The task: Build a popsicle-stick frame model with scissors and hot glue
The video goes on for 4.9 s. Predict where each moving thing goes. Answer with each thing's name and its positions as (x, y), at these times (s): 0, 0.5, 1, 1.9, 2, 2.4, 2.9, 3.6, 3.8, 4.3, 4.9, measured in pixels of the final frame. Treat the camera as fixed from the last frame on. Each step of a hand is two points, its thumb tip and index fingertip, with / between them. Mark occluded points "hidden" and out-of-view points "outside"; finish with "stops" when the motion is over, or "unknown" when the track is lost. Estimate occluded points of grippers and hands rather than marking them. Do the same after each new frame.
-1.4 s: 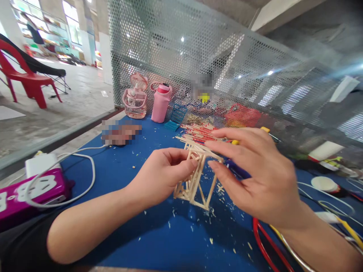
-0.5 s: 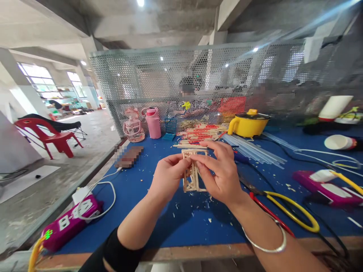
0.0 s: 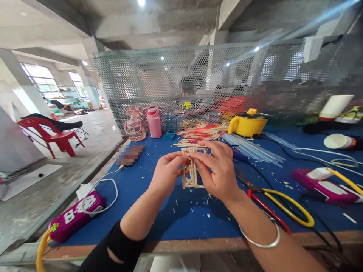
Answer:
left hand: (190, 156)/(193, 156) (187, 162)/(194, 154) (184, 163)/(193, 157) (191, 157)/(195, 156) (191, 156)/(195, 156) (190, 156)/(193, 154) (188, 155)/(192, 154) (188, 157)/(192, 155) (185, 159)/(191, 156) (188, 160)/(193, 156) (189, 159)/(194, 154)
right hand: (198, 160)/(190, 154) (198, 161)/(191, 155) (197, 162)/(189, 157) (198, 164)/(190, 157) (201, 163)/(193, 155) (204, 161)/(198, 152) (200, 166)/(195, 159) (195, 159)/(183, 156) (195, 159)/(184, 156) (196, 158)/(189, 147) (192, 154)/(188, 154)

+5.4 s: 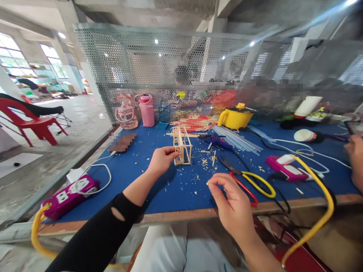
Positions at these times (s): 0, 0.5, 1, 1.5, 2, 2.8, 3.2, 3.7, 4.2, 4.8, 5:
red and yellow handled scissors: (243, 178) (243, 178) (240, 180) (258, 204) (236, 176) (202, 144) (201, 146) (198, 149) (201, 149) (197, 151) (196, 152)
short wooden stick piece: (208, 184) (204, 201) (198, 198) (203, 189) (204, 183) (194, 152) (190, 140) (185, 144) (186, 142) (183, 147) (183, 148)
left hand: (182, 152)/(182, 149) (199, 195)/(201, 195) (201, 196)/(202, 205) (204, 189)/(205, 189) (199, 184)/(204, 180) (193, 138)/(193, 139) (192, 140)/(192, 142) (188, 145)/(189, 147) (184, 142)/(187, 146) (187, 145)/(186, 152) (186, 146)/(187, 151)
right hand: (212, 185)/(210, 186) (212, 202)/(209, 203) (235, 179)/(241, 166) (237, 208)/(235, 183) (209, 180)/(215, 164) (189, 166)/(196, 140) (187, 170)/(194, 141) (187, 179)/(191, 145) (190, 168)/(191, 147) (184, 174)/(190, 145) (184, 177)/(190, 145)

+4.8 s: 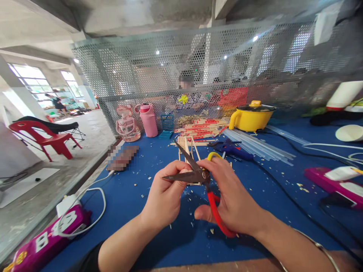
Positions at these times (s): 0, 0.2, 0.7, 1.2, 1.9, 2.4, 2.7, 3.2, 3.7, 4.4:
red and yellow handled scissors: (207, 181) (206, 183) (207, 183) (207, 184) (207, 186) (207, 188) (206, 191) (207, 186) stops
short wooden stick piece: (187, 172) (187, 173) (189, 174) (190, 175) (191, 177) (191, 179) (190, 180) (188, 173) stops
left hand: (192, 170)/(191, 178) (190, 170)/(193, 176) (190, 170)/(192, 178) (190, 171)/(192, 180) (189, 174)/(193, 182) (188, 177)/(195, 182) (187, 178)/(196, 184) (188, 168)/(190, 176) (191, 175)/(193, 177) (191, 173)/(194, 175)
right hand: (192, 210)/(197, 165) (192, 217)/(197, 166) (194, 224)/(195, 167) (194, 224)/(197, 166) (194, 228)/(196, 167) (196, 230)/(195, 168) (197, 235)/(196, 171) (192, 217)/(196, 168) (192, 222)/(196, 167) (192, 216)/(197, 166)

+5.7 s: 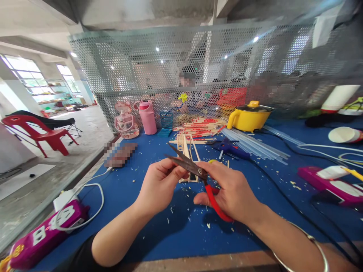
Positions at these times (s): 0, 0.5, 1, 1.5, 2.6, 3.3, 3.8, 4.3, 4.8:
red and yellow handled scissors: (205, 178) (226, 166) (224, 170) (253, 205) (243, 197) stops
blue hot glue gun: (232, 148) (232, 148) (232, 148) (232, 148) (241, 136) (204, 140) (200, 140) (205, 141) (210, 142)
short wooden stick piece: hidden (195, 172) (200, 175) (159, 154) hidden hidden hidden hidden hidden
left hand: (188, 167)/(191, 173) (194, 166)/(197, 182) (202, 173)/(203, 187) (163, 153)/(159, 162) (176, 159)/(163, 158) (179, 160)/(164, 161) stops
right hand: (193, 200)/(195, 166) (204, 171)/(206, 156) (200, 173)/(201, 159) (258, 209)/(253, 198) (237, 138)/(241, 138) (220, 152)/(222, 167) (216, 151)/(216, 162) (217, 153)/(214, 160) (220, 155)/(214, 158)

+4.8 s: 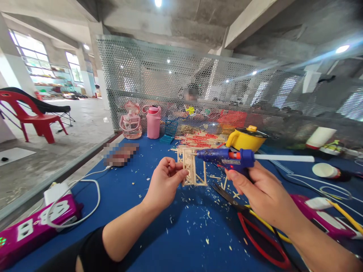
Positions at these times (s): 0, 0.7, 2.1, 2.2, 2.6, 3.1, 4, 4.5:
blue hot glue gun: (229, 159) (252, 164) (220, 163) stops
short wooden stick piece: hidden hidden hidden hidden (200, 209) (200, 195) (191, 177) (189, 177)
left hand: (189, 170)/(174, 169) (190, 170)/(174, 168) (168, 165)/(169, 165) (169, 161)/(173, 164) (207, 211)/(216, 220) (188, 206)/(186, 190) (189, 180)/(190, 180) (188, 181)/(189, 182)
right hand: (232, 172)/(224, 173) (243, 179)/(234, 177) (224, 170)/(223, 164) (225, 180)/(222, 175) (207, 214)/(202, 214) (206, 193)/(205, 197) (196, 179)/(194, 182) (194, 179)/(194, 183)

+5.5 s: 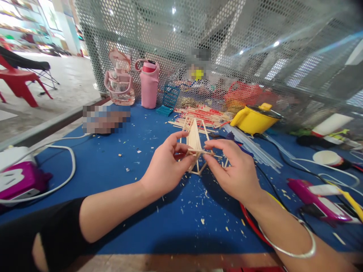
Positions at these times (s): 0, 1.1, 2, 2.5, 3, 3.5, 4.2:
red and yellow handled scissors: (255, 212) (255, 212) (255, 212) (274, 218) hidden hidden hidden
left hand: (198, 156)/(190, 135) (195, 157)/(191, 136) (174, 119)/(174, 124) (172, 130)/(165, 136) (169, 134)/(165, 135) (197, 166)/(193, 128) (200, 157)/(192, 130)
right hand: (209, 155)/(206, 145) (202, 156)/(201, 150) (223, 140)/(222, 129) (281, 230)/(265, 213) (272, 171)/(269, 156) (219, 159)/(211, 150) (208, 159)/(205, 153)

